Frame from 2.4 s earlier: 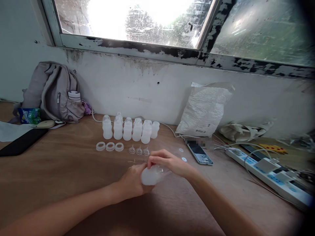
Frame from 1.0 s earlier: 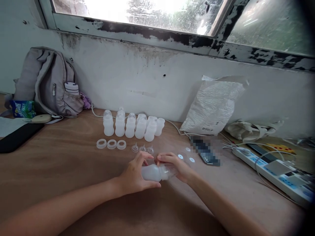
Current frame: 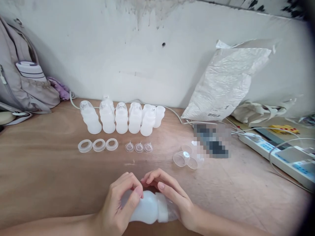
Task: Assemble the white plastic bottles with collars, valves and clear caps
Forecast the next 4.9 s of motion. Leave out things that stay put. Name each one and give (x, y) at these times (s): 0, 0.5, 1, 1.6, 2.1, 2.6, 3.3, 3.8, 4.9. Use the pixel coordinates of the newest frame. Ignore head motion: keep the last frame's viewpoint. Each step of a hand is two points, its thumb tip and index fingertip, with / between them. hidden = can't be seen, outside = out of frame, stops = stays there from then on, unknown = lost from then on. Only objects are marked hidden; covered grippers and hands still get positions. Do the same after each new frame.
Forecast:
white plastic bottle with clear cap: (149, 207) (149, 207) (148, 211) (103, 126) (118, 101) (119, 107) (119, 103) stops
white screw collar: (112, 144) (112, 144) (112, 144) (112, 144) (112, 144) (112, 144) (114, 153) (124, 166) (128, 169)
clear silicone nipple valve: (148, 147) (148, 147) (148, 147) (148, 147) (148, 147) (148, 147) (148, 147) (148, 148) (133, 171)
left hand: (139, 187)/(138, 202) (142, 192)/(140, 203) (138, 204)/(144, 198) (88, 152)/(97, 142) (96, 157)/(101, 153) (95, 155)/(100, 149) (111, 167)/(111, 160) (123, 186)/(125, 170) (130, 186)/(129, 170)
right hand: (160, 183)/(151, 185) (159, 180)/(150, 186) (165, 176)/(158, 181) (124, 89)/(126, 74) (119, 86)/(119, 79) (117, 101)/(118, 94) (152, 153)/(151, 149) (150, 154)/(149, 148) (135, 178)/(130, 171)

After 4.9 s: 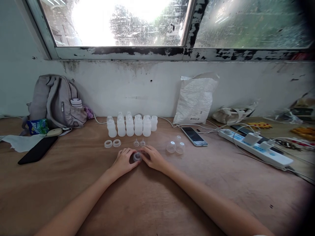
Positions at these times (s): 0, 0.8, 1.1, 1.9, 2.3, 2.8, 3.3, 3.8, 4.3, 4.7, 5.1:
clear silicone nipple valve: (141, 154) (141, 159) (141, 159) (138, 153) (139, 157) (139, 160) (139, 158) (137, 158) (136, 158) (136, 152) (136, 155)
left hand: (139, 161)/(138, 153) (142, 165)/(142, 157) (142, 165)/(141, 158) (136, 150)/(136, 151) (138, 156)/(137, 153) (137, 156)/(136, 157) (138, 157)/(137, 156) (137, 156)/(137, 154) (132, 159)/(134, 156) (133, 159)/(136, 147) (136, 157)/(136, 153)
right hand: (142, 155)/(138, 152) (142, 153)/(141, 156) (143, 153)/(142, 157) (141, 154)/(139, 149) (142, 155)/(140, 153) (143, 158)/(140, 156) (142, 156)/(140, 155) (141, 159)/(139, 155) (140, 165)/(135, 157) (142, 158)/(138, 155) (145, 137)/(141, 138)

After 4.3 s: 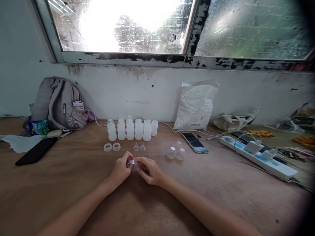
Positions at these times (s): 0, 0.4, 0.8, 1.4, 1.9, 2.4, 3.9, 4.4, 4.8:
white plastic bottle: hidden hidden hidden (139, 121) (140, 96) (140, 156) (145, 155) stops
white screw collar: (132, 163) (134, 158) (135, 161) (127, 152) (128, 154) (126, 151) (146, 147) (146, 148) (145, 150)
clear silicone nipple valve: (135, 163) (135, 157) (135, 160) (127, 151) (128, 153) (126, 150) (146, 145) stops
left hand: (131, 164)/(133, 161) (132, 164)/(135, 152) (135, 162)/(136, 158) (126, 154)/(129, 150) (126, 155)/(130, 151) (125, 151)/(128, 147) (149, 152)/(148, 144) (143, 148)/(146, 142) (139, 143)/(145, 143)
right hand: (139, 171)/(134, 162) (142, 164)/(137, 160) (145, 142)/(141, 143) (131, 119)/(136, 116) (136, 98)/(139, 95) (140, 152)/(139, 144) (139, 163)/(141, 147) (138, 164)/(140, 150) (138, 165)/(139, 151)

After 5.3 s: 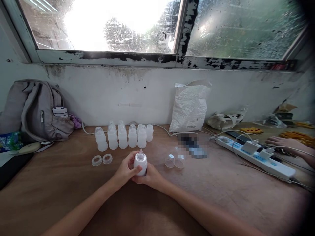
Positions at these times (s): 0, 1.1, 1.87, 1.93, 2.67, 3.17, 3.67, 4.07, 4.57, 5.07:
white plastic bottle: (140, 168) (145, 199) (140, 206) (140, 209) (138, 187) (137, 175) (136, 165) (132, 163) (126, 163) (124, 170)
white screw collar: (141, 159) (132, 169) (135, 176) (136, 181) (135, 163) (134, 154) (133, 145) (134, 144) (139, 148) (144, 157)
clear silicone nipple valve: (141, 155) (128, 159) (134, 167) (134, 172) (134, 156) (133, 148) (132, 139) (134, 138) (144, 144) (151, 153)
clear dome cap: (170, 161) (170, 161) (170, 161) (170, 161) (170, 161) (170, 161) (170, 161) (170, 160) (156, 134) (153, 151)
left hand: (142, 166)/(143, 154) (141, 175)/(142, 170) (148, 193)/(147, 182) (149, 202)/(148, 187) unknown
right hand: (134, 180)/(133, 165) (141, 206)/(134, 201) outside/(133, 219) outside/(135, 219) unknown

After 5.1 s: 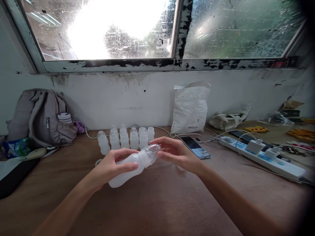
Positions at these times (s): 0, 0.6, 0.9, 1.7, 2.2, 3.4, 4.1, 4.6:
white plastic bottle: (125, 172) (120, 178) (120, 183) (122, 188) (128, 197) (143, 163) (142, 119) (133, 128)
white screw collar: (144, 159) (143, 168) (144, 171) (146, 177) (154, 181) (163, 163) (153, 112) hidden
clear silicone nipple valve: (151, 155) (150, 165) (151, 168) (156, 173) (166, 176) (171, 163) (158, 109) hidden
clear dome cap: (153, 153) (153, 164) (154, 167) (158, 172) (169, 175) (173, 163) (160, 108) (135, 119)
left hand: (139, 163)/(142, 155) (135, 173)/(138, 162) (136, 176)/(137, 164) (140, 188)/(131, 172) (144, 191)/(131, 177) (139, 157)/(140, 154) (128, 157)/(127, 153) (127, 157)/(128, 155)
right hand: (159, 153)/(151, 144) (160, 171)/(153, 158) (160, 173)/(153, 159) (162, 185)/(159, 169) (172, 179)/(163, 161) (165, 137)/(161, 152) (159, 112)/(160, 103) (132, 121)/(133, 117)

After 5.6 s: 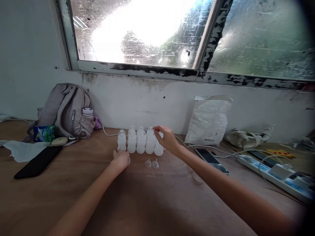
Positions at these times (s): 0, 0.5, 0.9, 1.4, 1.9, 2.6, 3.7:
white screw collar: (127, 161) (150, 165) (154, 169) (155, 172) (158, 171) (157, 165) (160, 170)
clear silicone nipple valve: (156, 165) (157, 164) (161, 168) (159, 171) (158, 170) (157, 167) (160, 170)
left hand: (128, 163)/(129, 158) (154, 169)/(152, 161) (157, 175)/(156, 164) (158, 177)/(158, 166) (159, 177)/(160, 164) (156, 164)/(151, 165) (161, 173)/(158, 167)
right hand: (155, 132)/(152, 130) (158, 169)/(156, 163) (159, 172)/(158, 167) (166, 176)/(158, 163) (166, 172)/(158, 163) (163, 168)/(156, 163) (162, 169)/(161, 165)

